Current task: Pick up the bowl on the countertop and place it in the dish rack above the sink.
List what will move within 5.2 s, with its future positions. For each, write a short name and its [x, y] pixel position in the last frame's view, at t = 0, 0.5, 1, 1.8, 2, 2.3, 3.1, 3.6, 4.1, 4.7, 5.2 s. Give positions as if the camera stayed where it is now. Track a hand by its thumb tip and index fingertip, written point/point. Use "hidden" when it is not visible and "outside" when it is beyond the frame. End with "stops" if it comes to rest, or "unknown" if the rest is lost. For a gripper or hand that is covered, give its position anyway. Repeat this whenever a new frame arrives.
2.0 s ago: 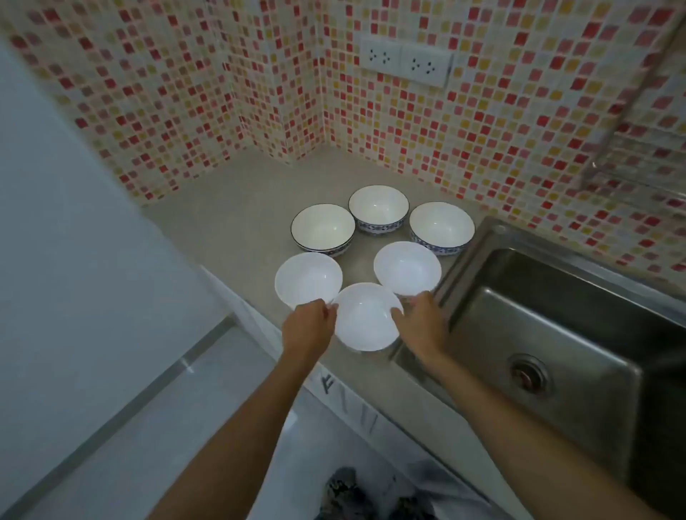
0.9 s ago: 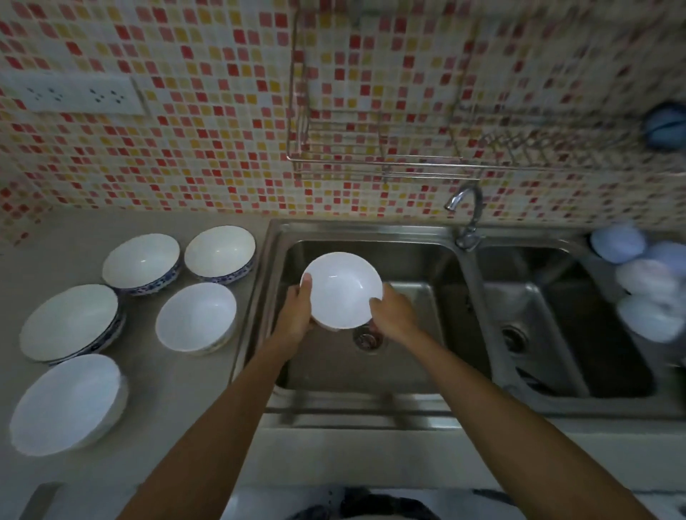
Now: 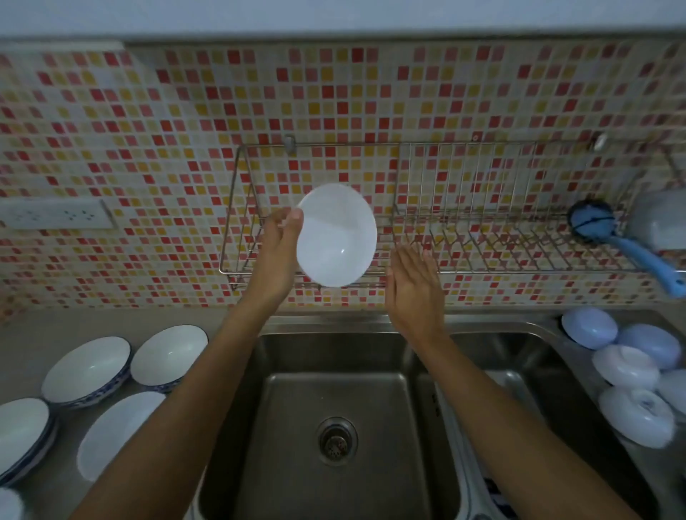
white bowl with colorful print: [336, 235] [365, 239] [364, 244] [363, 238] [368, 235] stops
white bowl with cartoon print: [116, 433] [116, 433] [116, 433] [116, 433] [116, 433] [116, 433] [116, 433] [131, 433] [212, 413] [272, 323] [271, 227]
left hand: [298, 209]/[297, 204] [370, 265]/[360, 214] [362, 271]/[365, 224] [357, 253]/[357, 237] [360, 250]/[361, 234] [355, 257]/[347, 236] [125, 407]/[101, 391] [94, 468]/[85, 448] [168, 404]/[177, 406] [213, 301]/[234, 298] [260, 214]/[234, 185]
right hand: [389, 269]/[396, 252] [391, 269]/[397, 250] [392, 270]/[398, 251] [392, 270]/[397, 253] [391, 270]/[396, 253] [392, 270]/[397, 253] [181, 426]/[194, 386] [155, 432]/[175, 407] [243, 414]/[251, 398] [318, 298]/[318, 293] [346, 271]/[354, 260]

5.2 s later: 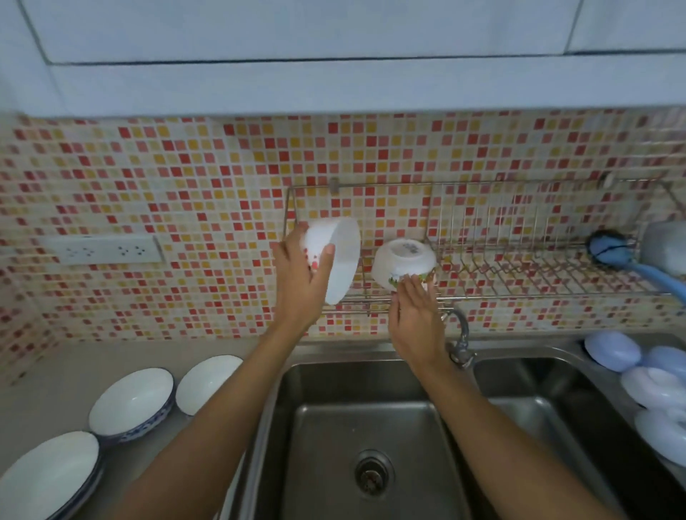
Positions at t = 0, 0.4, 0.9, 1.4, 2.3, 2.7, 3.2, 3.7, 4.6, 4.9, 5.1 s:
white bowl with cartoon print: [331, 258] [339, 265] [342, 269] [335, 274] stops
large white bowl with bear print: outside outside outside outside outside outside outside [138, 485] [373, 240] [395, 211] [405, 234]
left hand: [334, 247]/[307, 222] [360, 291]/[341, 243] [362, 293]/[348, 244] [356, 283]/[346, 263] [351, 308]/[338, 278] [208, 402]/[197, 373] outside [84, 476]/[96, 471] [346, 219]/[337, 218] [408, 222]/[383, 187] [412, 260]/[405, 212]
right hand: [398, 297]/[401, 288] [395, 303]/[399, 284] [395, 302]/[396, 288] [397, 301]/[398, 286] [388, 312]/[401, 285] [251, 432]/[260, 396] outside [182, 471]/[178, 452] [420, 291]/[430, 283] [424, 293]/[432, 282] [428, 292]/[434, 278]

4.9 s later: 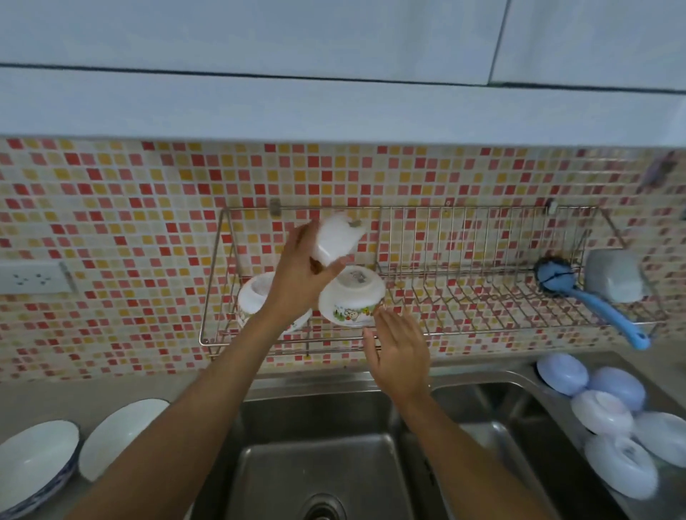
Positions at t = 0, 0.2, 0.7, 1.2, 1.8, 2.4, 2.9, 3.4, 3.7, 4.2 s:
large white bowl with bear print: [336, 240] [350, 263] [353, 288] [351, 297] stops
blue floral ceramic bowl: [118, 435] [118, 435] [118, 435] [118, 435] [118, 435] [118, 435] [129, 441] [158, 441] [176, 435] [215, 392]
left hand: [345, 254]/[320, 215] [354, 294]/[346, 241] [355, 316]/[360, 265] [353, 320]/[355, 276] [332, 324]/[321, 290] [85, 463]/[83, 475] [105, 475]/[103, 463] [120, 461]/[116, 453] [127, 418]/[154, 408] [142, 370]/[178, 355]
right hand: [369, 329]/[379, 315] [373, 328]/[380, 311] [376, 331]/[386, 309] [377, 331]/[386, 311] [370, 347]/[389, 317] [186, 466]/[221, 425] [147, 452]/[180, 433] [194, 461]/[200, 448] [214, 456]/[216, 439] [325, 340]/[326, 327]

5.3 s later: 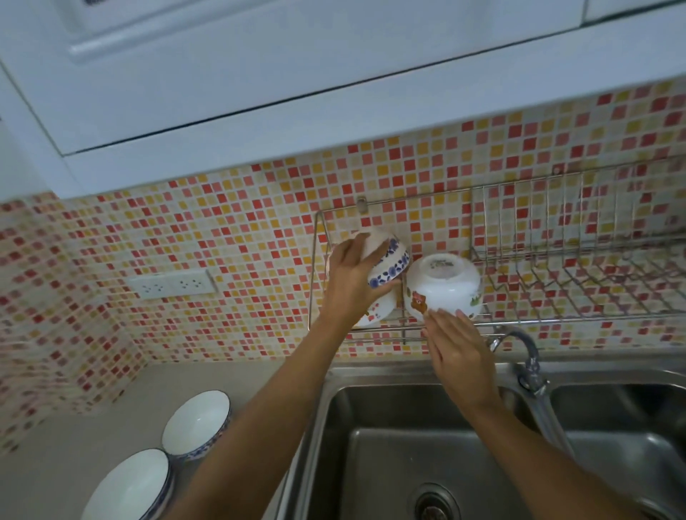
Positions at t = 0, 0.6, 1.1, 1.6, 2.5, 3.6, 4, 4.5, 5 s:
blue floral ceramic bowl: [377, 258] [367, 281] [368, 290] [368, 293] [358, 293] stops
large blue patterned ceramic bowl: [129, 488] [129, 488] [129, 488] [129, 488] [129, 488] [196, 503] [309, 435] [390, 339] [409, 243]
left hand: [394, 283]/[381, 247] [383, 314]/[381, 274] [389, 316]/[386, 277] [364, 294]/[360, 277] [150, 450]/[146, 438] [142, 504]/[153, 498] [239, 423]/[270, 415] [322, 319]/[346, 316] [391, 216]/[369, 202]
right hand: [431, 333]/[429, 316] [431, 332]/[430, 316] [428, 341]/[429, 317] [429, 342]/[431, 316] [217, 476]/[233, 432] [220, 508]/[226, 486] [335, 457]/[338, 432] [463, 327]/[450, 345] [474, 316]/[510, 287]

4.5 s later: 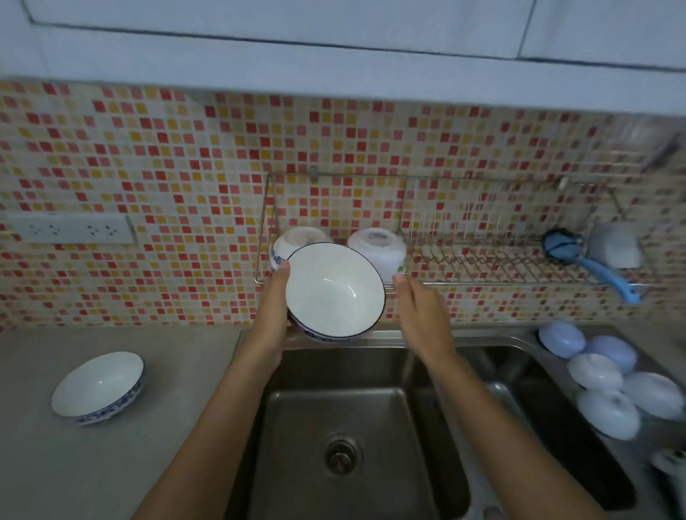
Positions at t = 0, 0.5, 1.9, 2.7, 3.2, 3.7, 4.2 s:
large blue patterned ceramic bowl: [333, 292] [359, 210] [378, 253] stops
left hand: [284, 261]/[301, 265] [357, 178]/[336, 165] [396, 274]/[399, 232] [377, 255]/[376, 233] [309, 318]/[310, 288] [74, 384]/[39, 366] [66, 409]/[65, 403]
right hand: [401, 275]/[388, 291] [403, 276]/[429, 257] [403, 278]/[425, 267] [411, 284]/[424, 266] [377, 318]/[389, 293] [168, 389]/[184, 360] [124, 393]/[136, 396]

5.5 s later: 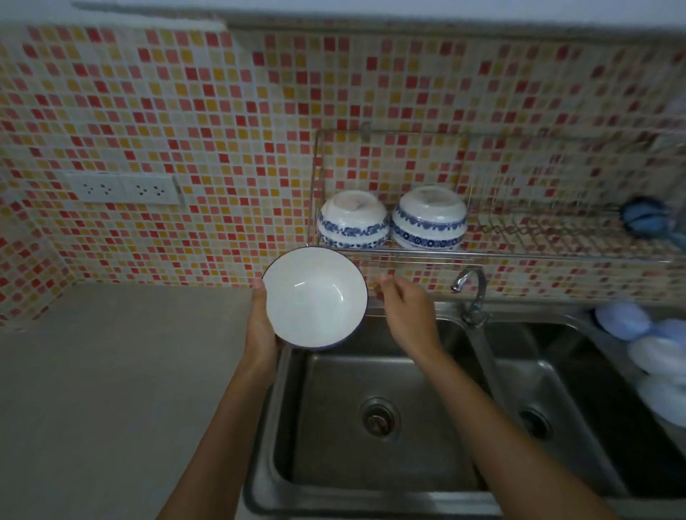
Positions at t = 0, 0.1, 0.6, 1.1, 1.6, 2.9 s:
blue floral ceramic bowl: [314, 297] [327, 286] [362, 202] [380, 161] [359, 199] [361, 209]
left hand: [264, 279]/[286, 269] [273, 267]/[296, 258] [321, 176]/[329, 177] [407, 184]/[375, 129] [385, 235]/[375, 188] [370, 226]/[346, 194]
right hand: [385, 275]/[377, 298] [408, 258]/[397, 272] [441, 256]/[443, 242] [439, 259]/[442, 240] [439, 258]/[442, 240] [418, 218]/[452, 182]

